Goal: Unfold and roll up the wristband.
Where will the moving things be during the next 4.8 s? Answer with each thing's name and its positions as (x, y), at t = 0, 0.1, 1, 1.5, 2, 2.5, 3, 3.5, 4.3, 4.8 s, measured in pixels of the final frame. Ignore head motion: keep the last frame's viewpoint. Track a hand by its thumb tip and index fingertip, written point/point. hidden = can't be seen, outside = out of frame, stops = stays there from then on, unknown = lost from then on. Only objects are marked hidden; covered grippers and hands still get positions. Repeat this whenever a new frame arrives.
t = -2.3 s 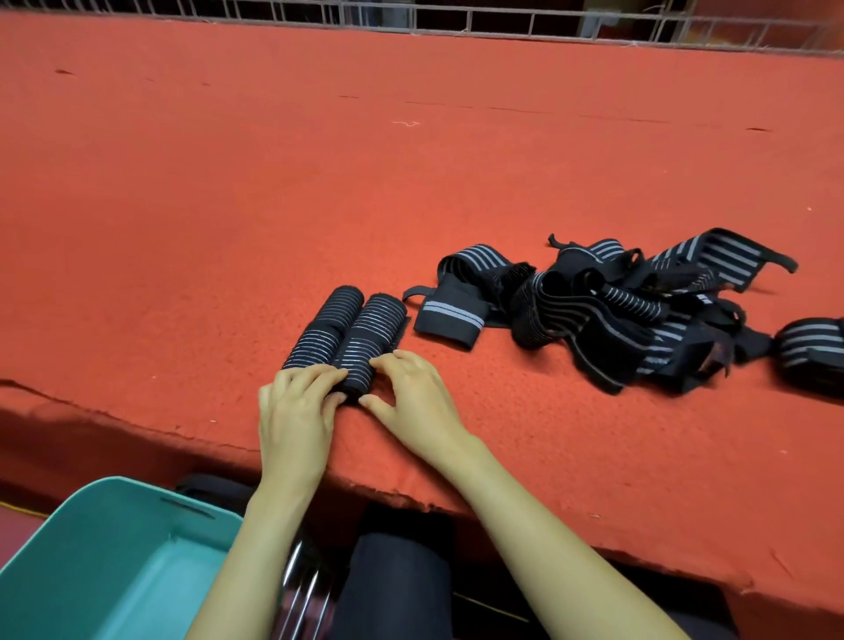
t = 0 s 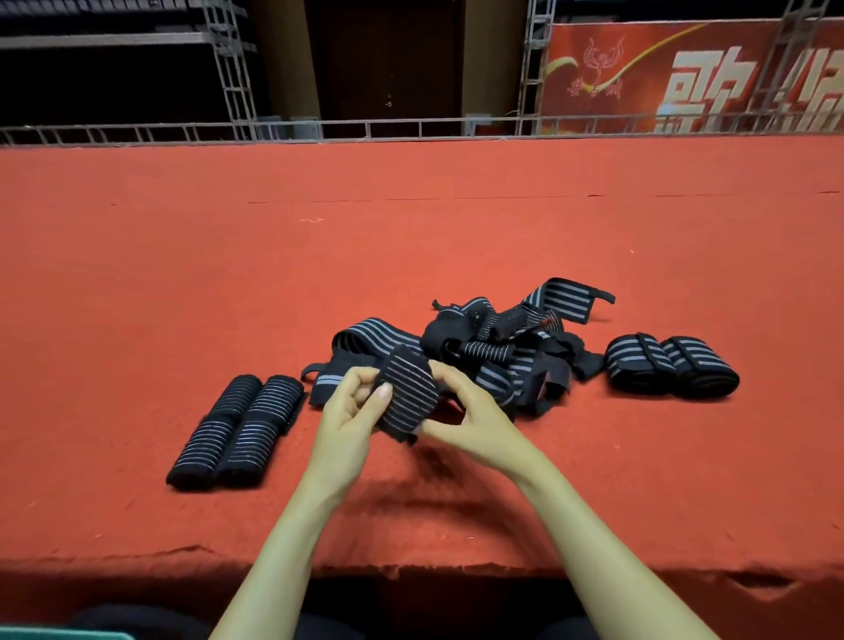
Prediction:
black wristband with thin silver stripes: hidden (406, 396) (484, 440) (485, 454) (471, 457) (473, 451) (481, 477) (500, 495) (530, 496) (516, 499)

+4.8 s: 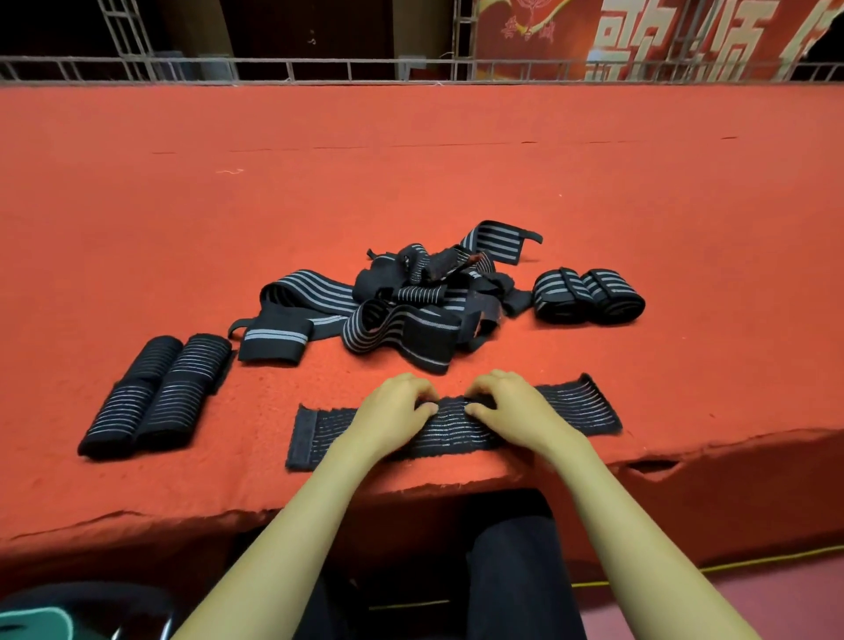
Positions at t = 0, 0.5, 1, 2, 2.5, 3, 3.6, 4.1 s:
black thin-striped wristband with velcro patch: (448, 263) (435, 265) (425, 262) (349, 230) (351, 255) (324, 206) (360, 305) (367, 294)
left hand: (435, 402)/(439, 398) (418, 277)/(414, 263) (412, 260)/(409, 269) (331, 212)/(320, 206) (306, 215)/(315, 218) (270, 264)/(280, 259) (323, 292)/(323, 273) (346, 284)/(347, 283)
right hand: (466, 403)/(466, 392) (444, 266)/(434, 241) (431, 268)/(432, 246) (380, 237)/(374, 235) (375, 290)/(374, 284) (408, 199)/(395, 188) (387, 292)/(384, 281) (386, 322)/(387, 294)

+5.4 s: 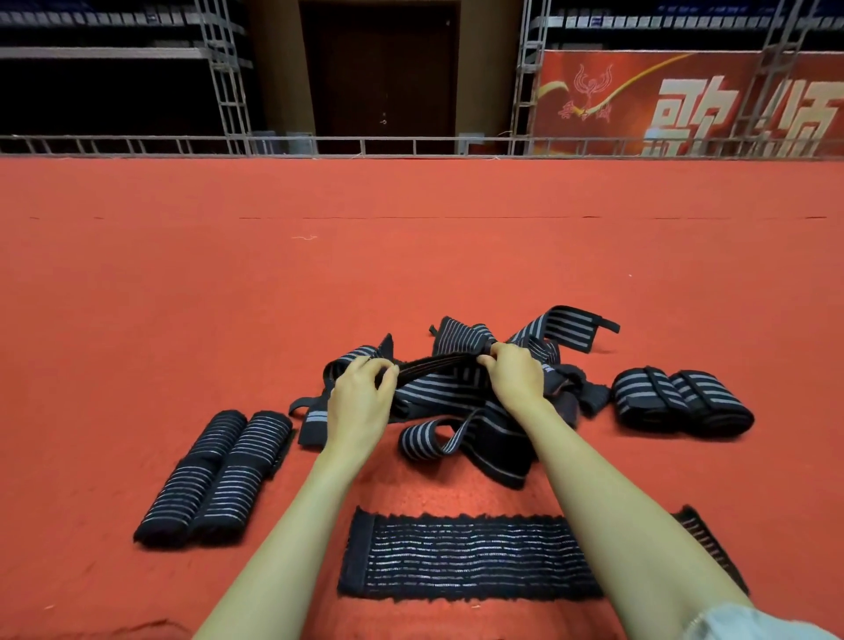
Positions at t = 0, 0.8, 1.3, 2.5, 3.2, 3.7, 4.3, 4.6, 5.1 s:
black thin-striped wristband with velcro patch: (435, 363) (411, 372) (397, 382) (514, 518) (519, 551) (520, 551) (535, 549) (524, 553) (525, 555)
left hand: (391, 364)/(393, 367) (338, 382)/(345, 388) (344, 371)/(349, 377) (375, 507)/(360, 461) (369, 545)/(364, 505) (368, 546)/(362, 510) (359, 541)/(358, 526) (350, 539)/(348, 527) (353, 568)/(329, 569)
right hand: (483, 353)/(492, 364) (489, 365)/(497, 378) (430, 381)/(433, 347) (689, 468)/(669, 456) (706, 554)/(713, 522) (699, 562)/(708, 533) (416, 581)/(416, 520) (406, 595)/(407, 522) (408, 594)/(405, 529)

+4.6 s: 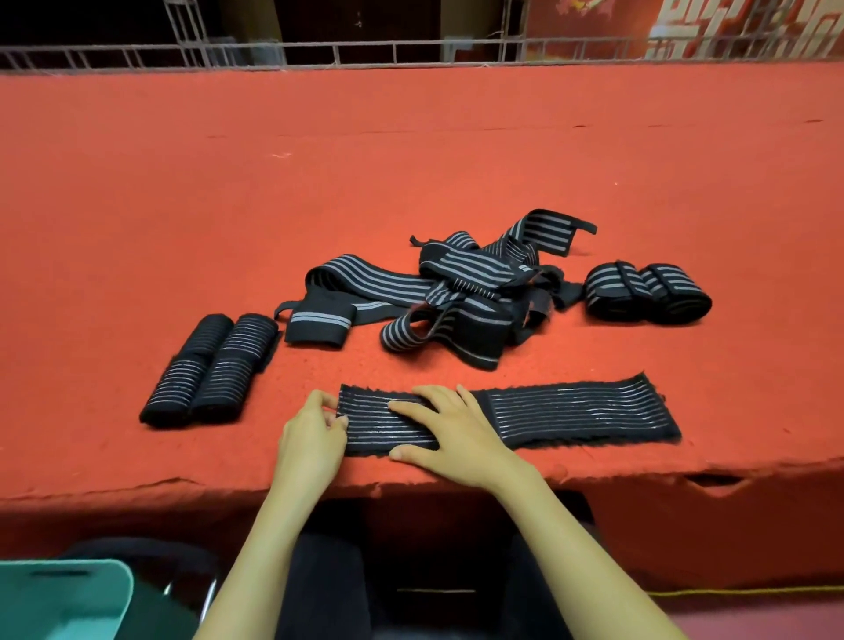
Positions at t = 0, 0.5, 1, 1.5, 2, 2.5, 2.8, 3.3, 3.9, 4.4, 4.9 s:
black thin-striped wristband with velcro patch: (493, 416) (495, 417) (489, 421) (509, 419) (522, 418) (531, 417) (534, 418) (552, 415) (556, 411) (532, 412) (479, 412)
left hand: (339, 412)/(337, 403) (344, 437)/(323, 438) (334, 418)/(325, 417) (357, 432)/(362, 420) (397, 433)/(405, 422) (391, 428)/(388, 404) (404, 423)/(395, 408) (425, 423)/(439, 408) (432, 431)/(428, 405) (410, 418)/(396, 400) (370, 421)/(360, 406)
right hand: (390, 450)/(391, 398) (391, 447)/(389, 404) (370, 451)/(374, 406) (411, 450)/(410, 400) (417, 449)/(416, 400) (433, 450)/(435, 396) (433, 450)/(436, 398) (458, 451)/(462, 399) (461, 455)/(476, 421) (439, 448)/(434, 397) (392, 449)/(392, 407)

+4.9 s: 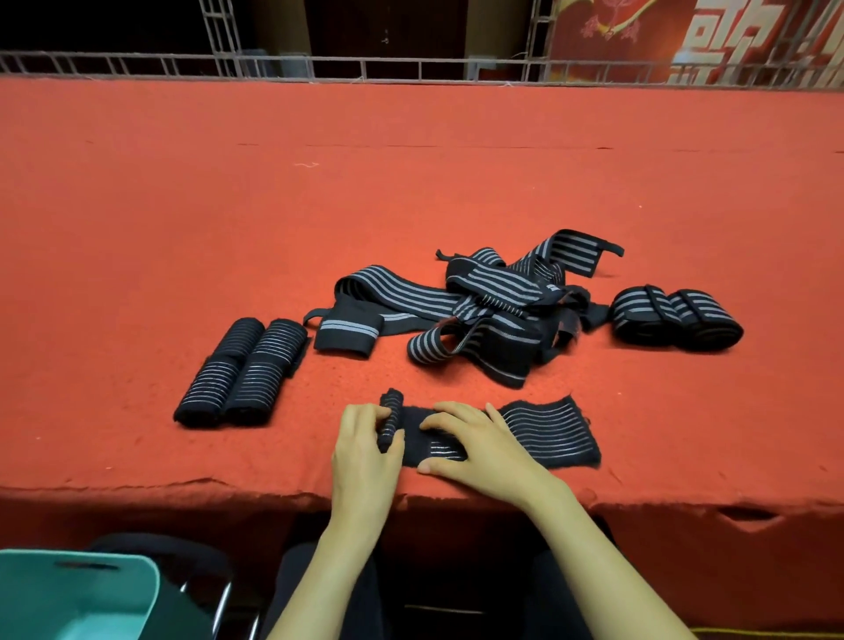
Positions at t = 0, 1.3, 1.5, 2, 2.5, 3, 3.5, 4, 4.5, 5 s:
black thin-striped wristband with velcro patch: (508, 430) (495, 438) (499, 442) (494, 437) (403, 432) (429, 429) (446, 427) (478, 419) (455, 423) (445, 416)
left hand: (398, 432)/(390, 418) (468, 457)/(467, 423) (474, 439)/(478, 426) (469, 429)/(452, 405) (377, 429)/(361, 406) (403, 434)/(405, 407) (433, 428)/(414, 405) (501, 433)/(473, 402) (438, 431)/(417, 409) (420, 420)/(402, 412)
right hand: (419, 462)/(419, 420) (468, 462)/(473, 413) (479, 465)/(477, 410) (481, 462)/(479, 406) (404, 459)/(403, 410) (432, 460)/(432, 406) (460, 462)/(456, 406) (481, 452)/(485, 403) (500, 412)/(502, 396) (500, 397)/(496, 387)

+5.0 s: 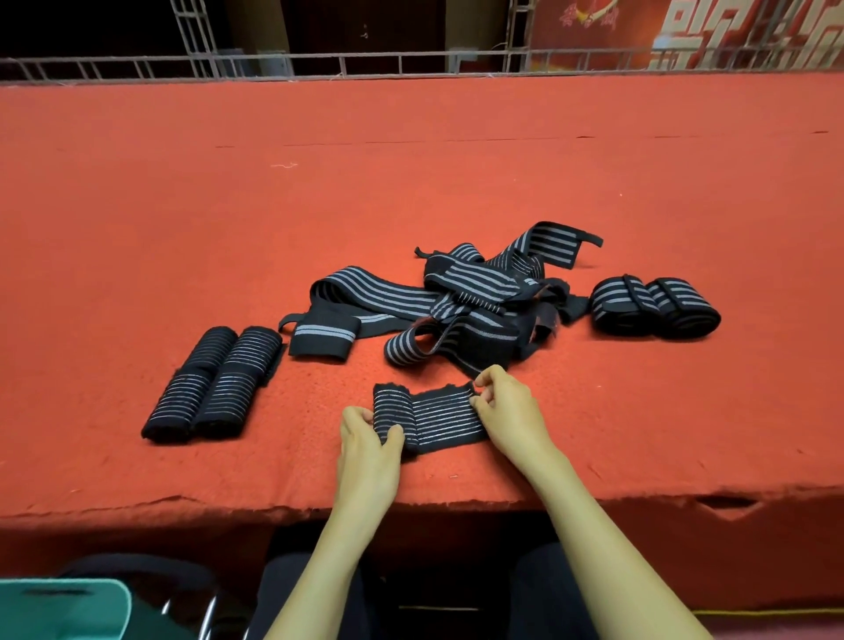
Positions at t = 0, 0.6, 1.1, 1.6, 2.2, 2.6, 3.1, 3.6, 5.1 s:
black thin-striped wristband with velcro patch: (422, 418) (414, 419) (439, 415) (436, 406) (452, 419) (449, 423) (414, 425) (423, 425) (443, 424)
left hand: (395, 424)/(377, 417) (391, 421)/(373, 413) (374, 442)/(383, 383) (467, 419)/(447, 424) (351, 416)/(345, 424) (391, 408)/(367, 405) (310, 416)/(302, 407) (325, 437)/(326, 418) (392, 424)/(388, 395)
right hand: (478, 396)/(474, 386) (449, 396)/(458, 396) (489, 411)/(487, 396) (475, 419)/(486, 412) (560, 399)/(570, 386) (469, 409)/(466, 397) (417, 410)/(420, 409) (426, 415)/(434, 397) (445, 423)/(447, 395)

